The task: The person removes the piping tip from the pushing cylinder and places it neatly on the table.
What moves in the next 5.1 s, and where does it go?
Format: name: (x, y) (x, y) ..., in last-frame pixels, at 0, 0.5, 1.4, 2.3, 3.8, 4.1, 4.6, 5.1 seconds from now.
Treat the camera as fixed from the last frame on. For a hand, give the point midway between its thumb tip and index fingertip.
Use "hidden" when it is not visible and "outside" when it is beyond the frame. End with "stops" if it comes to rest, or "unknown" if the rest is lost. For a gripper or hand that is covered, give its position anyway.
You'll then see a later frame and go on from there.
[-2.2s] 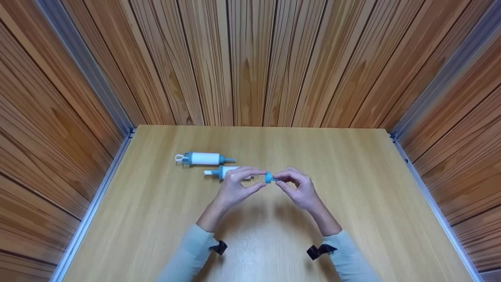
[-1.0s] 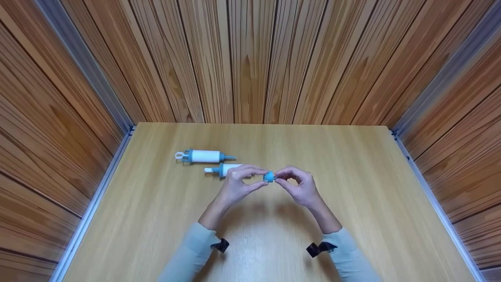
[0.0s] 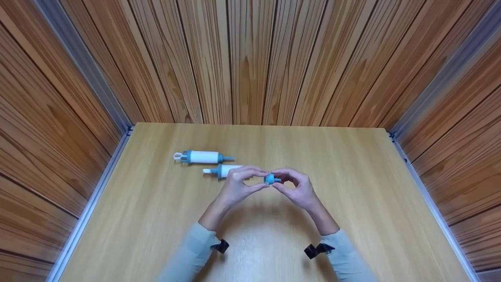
blue screw ring: (271, 179) (271, 179) (276, 178) (285, 179) (316, 166) (318, 168) (323, 169) (323, 171)
blue piping tip: (276, 180) (271, 180) (269, 180) (269, 177) (291, 164) (292, 161) (296, 162) (294, 168)
left hand: (272, 180) (271, 180) (269, 180) (267, 178) (289, 164) (291, 162) (295, 162) (294, 168)
right hand: (276, 179) (277, 180) (281, 179) (291, 180) (321, 167) (324, 168) (328, 170) (329, 173)

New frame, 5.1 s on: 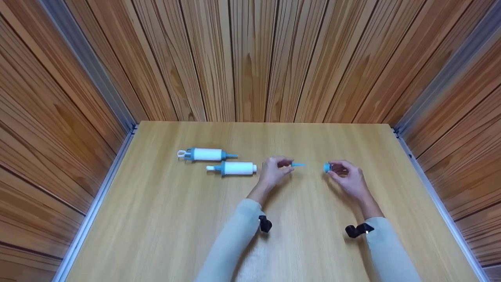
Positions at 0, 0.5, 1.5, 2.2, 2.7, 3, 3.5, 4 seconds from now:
left hand: (297, 164) (295, 168) (292, 172) (292, 172) (292, 172) (292, 171) (293, 162) (280, 152)
right hand: (332, 169) (333, 171) (332, 174) (332, 171) (333, 172) (333, 170) (334, 165) (320, 162)

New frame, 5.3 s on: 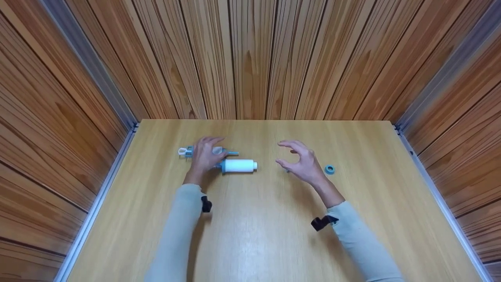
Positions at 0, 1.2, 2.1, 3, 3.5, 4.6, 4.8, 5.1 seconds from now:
white and blue piping syringe with nozzle: (209, 152) (201, 154) (198, 153) (205, 150) (214, 154) (237, 164) (240, 165) (245, 166)
left hand: (229, 145) (204, 154) (201, 153) (208, 151) (217, 155) (240, 165) (244, 166) (249, 167)
right hand: (282, 153) (299, 155) (299, 155) (301, 156) (301, 159) (298, 165) (296, 166) (292, 167)

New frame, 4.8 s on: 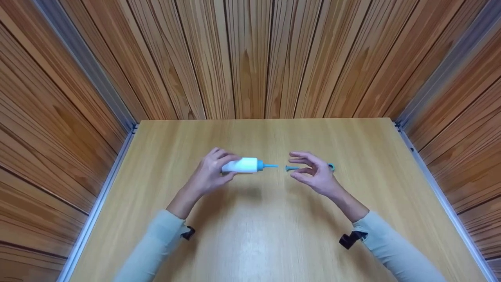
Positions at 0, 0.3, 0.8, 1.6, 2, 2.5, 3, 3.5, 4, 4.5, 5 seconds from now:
white and blue piping syringe with nozzle: (240, 165) (245, 166) (253, 165) (261, 166) (263, 168) (263, 170) (263, 172) (264, 174) stops
left hand: (243, 166) (248, 167) (255, 167) (262, 167) (263, 169) (265, 174) (264, 176) (265, 177) (266, 177) stops
right hand: (296, 165) (291, 166) (286, 166) (285, 167) (288, 169) (288, 172) (288, 173) (289, 174) (289, 175) (290, 171) (288, 175)

